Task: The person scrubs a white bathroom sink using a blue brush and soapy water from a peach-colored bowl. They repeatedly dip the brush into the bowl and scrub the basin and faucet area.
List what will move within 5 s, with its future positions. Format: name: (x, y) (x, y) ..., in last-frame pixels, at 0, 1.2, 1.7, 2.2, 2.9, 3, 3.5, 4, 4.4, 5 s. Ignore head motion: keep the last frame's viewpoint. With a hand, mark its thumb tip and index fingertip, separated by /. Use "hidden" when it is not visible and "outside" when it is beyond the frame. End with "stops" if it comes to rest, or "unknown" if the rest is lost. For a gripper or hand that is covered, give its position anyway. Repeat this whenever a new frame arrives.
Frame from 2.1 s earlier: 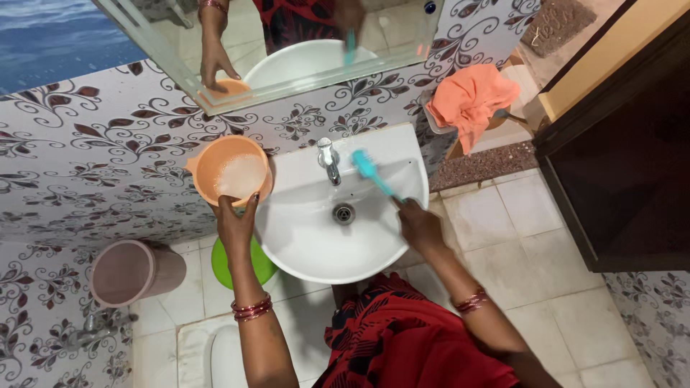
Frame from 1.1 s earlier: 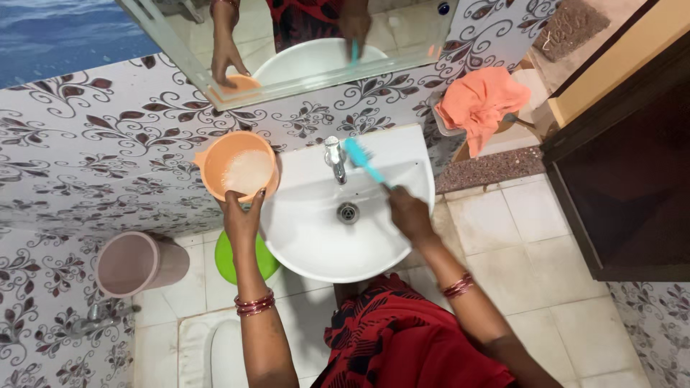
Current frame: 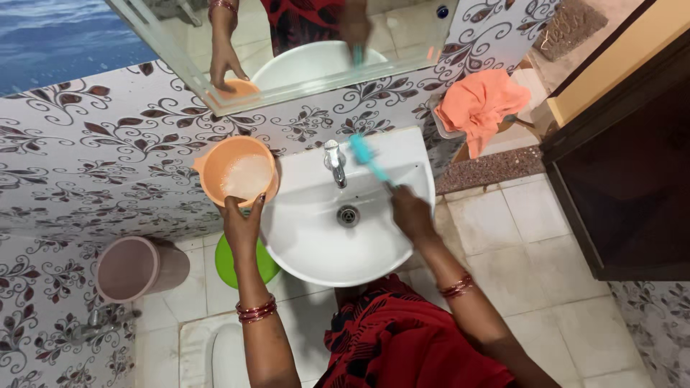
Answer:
blue scrub brush: (374, 166) (428, 164) (261, 169) (273, 169) (320, 173) (324, 180) (316, 194) (307, 236) (314, 227) (319, 249)
right hand: (393, 197)/(391, 189) (444, 204)/(443, 187) (305, 190)/(288, 175) (308, 182)/(298, 164) (346, 206)/(332, 186) (353, 207)/(339, 190) (349, 222)/(331, 204) (336, 258)/(324, 242) (331, 249)/(324, 236) (343, 262)/(333, 249)

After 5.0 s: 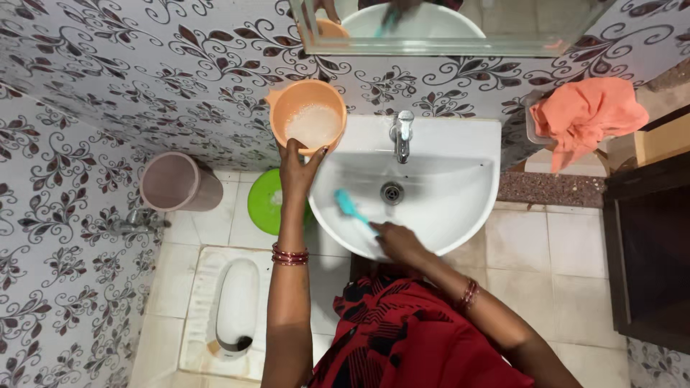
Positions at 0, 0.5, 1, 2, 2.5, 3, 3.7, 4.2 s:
blue scrub brush: (360, 217) (348, 217) (356, 222) (369, 232) (370, 234) (375, 231) (384, 224) (409, 235)
right hand: (381, 236)/(374, 220) (371, 238)/(365, 221) (378, 243)/(371, 227) (401, 250)/(390, 234) (403, 252)/(392, 236) (398, 249)/(386, 233) (404, 241)/(395, 229) (430, 249)/(420, 239)

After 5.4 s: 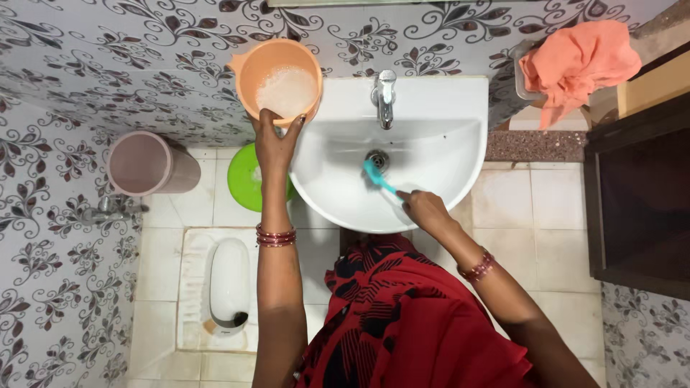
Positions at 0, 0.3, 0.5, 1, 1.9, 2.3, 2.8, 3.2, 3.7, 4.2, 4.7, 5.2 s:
peach plastic mug-like bowl: (279, 82) (280, 82) (282, 85) (282, 84) (282, 83) (285, 85) (283, 84) (282, 84) (279, 81) (293, 80) (307, 81) (294, 78)
blue scrub brush: (385, 184) (352, 201) (387, 187) (399, 191) (454, 190) (470, 179) (467, 177) (428, 183) (415, 195) (361, 94) (326, 106) (384, 76)
left hand: (301, 119)/(276, 117) (302, 119)/(277, 117) (303, 120)/(277, 119) (304, 120)/(279, 119) (303, 120)/(278, 117) (306, 121)/(281, 118) (305, 121)/(280, 119) (304, 120)/(277, 119) (301, 120)/(276, 116) (314, 122)/(288, 118) (324, 127)/(298, 117) (315, 120)/(288, 114)
right hand: (407, 208)/(396, 195) (379, 221)/(369, 205) (405, 209)/(393, 193) (415, 211)/(405, 199) (479, 207)/(468, 204) (498, 194)/(486, 193) (499, 186)/(488, 186) (451, 190)/(441, 189) (443, 206)/(428, 201) (400, 127)/(391, 108) (353, 123)/(347, 106) (409, 106)/(407, 85)

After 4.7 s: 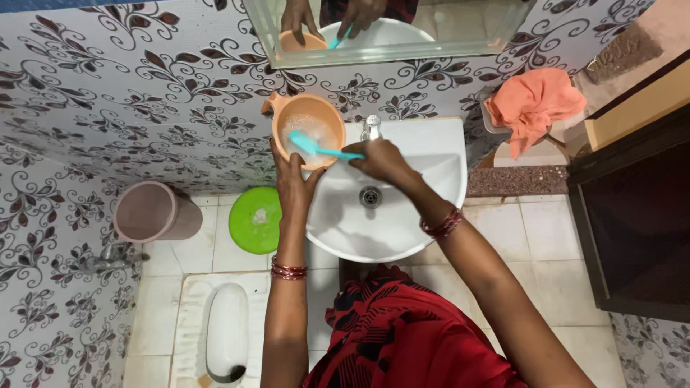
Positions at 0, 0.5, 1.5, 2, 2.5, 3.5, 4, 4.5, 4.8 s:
peach plastic mug-like bowl: (308, 130) (297, 128) (285, 131) stops
blue scrub brush: (326, 151) (375, 124) (417, 162) (413, 155) (410, 158) (408, 159) (417, 171) (409, 171) (475, 155)
left hand: (324, 169)/(301, 161) (316, 163)/(292, 159) (304, 161)/(283, 161) stops
right hand: (350, 164)/(344, 150) (399, 147)/(395, 130) (441, 192)/(437, 177) (431, 188)/(429, 174) (430, 194)/(424, 177) (431, 193)/(424, 179) (439, 207)/(438, 190) (435, 207)/(430, 195) (479, 192)/(481, 178)

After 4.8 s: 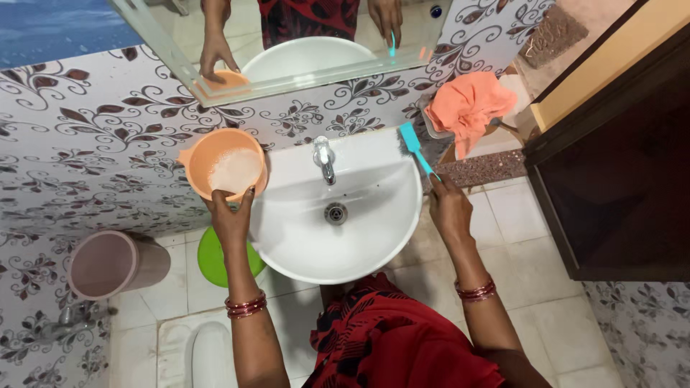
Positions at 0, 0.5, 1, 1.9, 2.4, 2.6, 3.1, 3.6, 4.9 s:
blue scrub brush: (420, 157) (419, 152) (414, 150) (397, 152) (394, 152) (401, 154) (401, 157) (402, 154) (397, 175)
right hand: (431, 193)/(431, 179) (431, 186)/(428, 170) (425, 185)/(424, 169) (415, 186)/(413, 175) (412, 186)/(410, 175) (413, 189)/(410, 173) (414, 190)/(413, 175) (416, 190)/(414, 175) (422, 212)/(419, 198)

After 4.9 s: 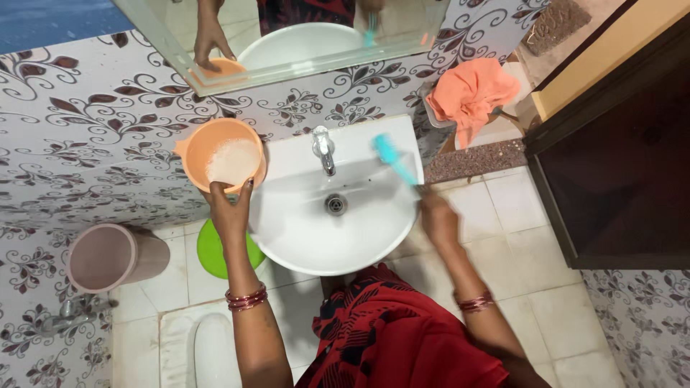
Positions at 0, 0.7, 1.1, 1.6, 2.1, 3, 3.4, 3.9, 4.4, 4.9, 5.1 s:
peach plastic mug-like bowl: (224, 156) (226, 158) (225, 158) (224, 157) (226, 158) (224, 158) (222, 155) (246, 151) (251, 150) (238, 154) (225, 158)
blue scrub brush: (398, 167) (414, 154) (420, 145) (407, 139) (416, 141) (412, 157) (374, 174) (272, 150) (282, 154) (310, 136) (304, 147)
left hand: (249, 183)/(228, 186) (250, 183)/(227, 185) (251, 183)/(227, 186) (249, 184)/(227, 186) (250, 184)/(228, 186) (249, 184)/(227, 186) (248, 182)/(226, 185) (271, 183)/(245, 180) (274, 183)/(248, 178) (265, 186)/(238, 185) (254, 186)/(228, 188)
right hand: (423, 205)/(420, 190) (428, 191)/(426, 183) (430, 182)/(429, 166) (421, 175)/(417, 159) (429, 179)/(426, 163) (432, 196)/(429, 178) (394, 205)/(389, 190) (314, 173)/(300, 158) (320, 163)/(311, 151) (344, 159)/(333, 142) (337, 170)/(323, 161)

